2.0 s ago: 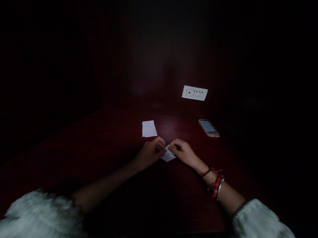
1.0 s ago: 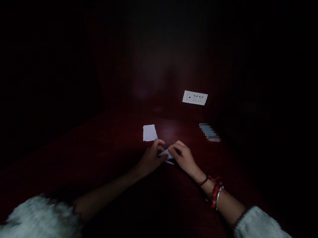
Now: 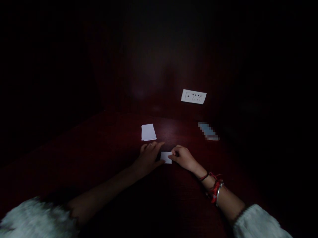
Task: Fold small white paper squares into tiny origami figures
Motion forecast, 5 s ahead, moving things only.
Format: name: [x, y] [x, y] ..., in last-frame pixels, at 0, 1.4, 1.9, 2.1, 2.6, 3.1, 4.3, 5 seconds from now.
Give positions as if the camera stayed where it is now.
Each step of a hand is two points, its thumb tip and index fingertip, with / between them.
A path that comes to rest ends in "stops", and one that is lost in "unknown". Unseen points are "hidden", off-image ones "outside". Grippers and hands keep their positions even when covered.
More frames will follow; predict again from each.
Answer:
left hand: [164, 160]/[166, 145] [158, 162]/[165, 159] [157, 163]/[164, 159] [154, 165]/[163, 159] [153, 168]/[164, 164] [153, 168]/[165, 163] [152, 169]/[166, 164] [155, 166]/[166, 162]
right hand: [170, 157]/[172, 158] [175, 159]/[165, 160] [172, 165]/[165, 160] [172, 167]/[166, 165] [172, 165]/[165, 159] [171, 163]/[166, 160] [171, 161]/[168, 160] [172, 155]/[171, 158]

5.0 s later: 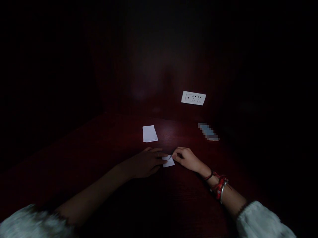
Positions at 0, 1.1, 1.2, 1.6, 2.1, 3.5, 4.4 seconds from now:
left hand: [158, 168]/[169, 164] [158, 160]/[170, 157] [157, 161]/[169, 157] [155, 162]/[169, 157] [154, 161]/[169, 159] [152, 160]/[168, 160] [156, 161]/[168, 160]
right hand: [174, 156]/[173, 159] [170, 150]/[172, 152] [171, 151]/[172, 153] [171, 153]/[172, 155] [172, 153]/[172, 155] [178, 161]/[169, 163] [173, 157]/[172, 158]

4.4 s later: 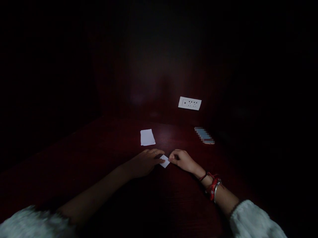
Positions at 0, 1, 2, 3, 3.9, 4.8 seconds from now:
right hand: [171, 160]/[170, 160] [172, 161]/[170, 160] [175, 165]/[167, 167] [172, 159]/[169, 153] [171, 159]/[169, 159] [173, 163]/[170, 166]

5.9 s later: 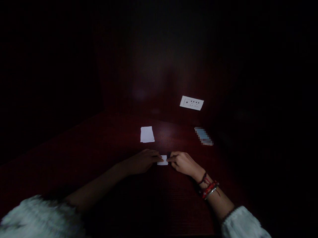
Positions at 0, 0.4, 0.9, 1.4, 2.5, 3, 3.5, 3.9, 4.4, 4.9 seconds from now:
right hand: [173, 163]/[167, 163] [174, 163]/[164, 161] [173, 164]/[164, 162] [175, 158]/[167, 156] [171, 158]/[168, 159] [169, 157]/[167, 157] [170, 156]/[169, 157] [171, 160]/[166, 160] [173, 163]/[166, 162] [174, 163]/[165, 163]

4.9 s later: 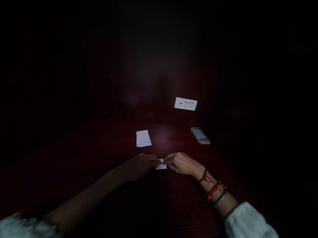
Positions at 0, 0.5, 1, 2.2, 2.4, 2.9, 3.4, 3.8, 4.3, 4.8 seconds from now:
left hand: [148, 166]/[163, 163] [148, 165]/[163, 165] [150, 165]/[163, 165] [155, 165]/[165, 160] stops

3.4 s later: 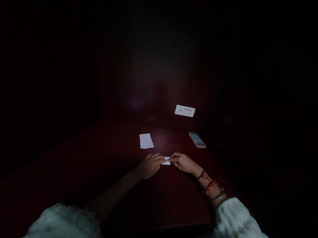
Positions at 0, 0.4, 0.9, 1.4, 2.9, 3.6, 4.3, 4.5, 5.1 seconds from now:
left hand: [159, 165]/[168, 162] [159, 164]/[168, 162] [159, 163]/[168, 162] [159, 164]/[169, 162] [160, 163]/[168, 162] [164, 168]/[168, 163] [163, 170]/[168, 163] stops

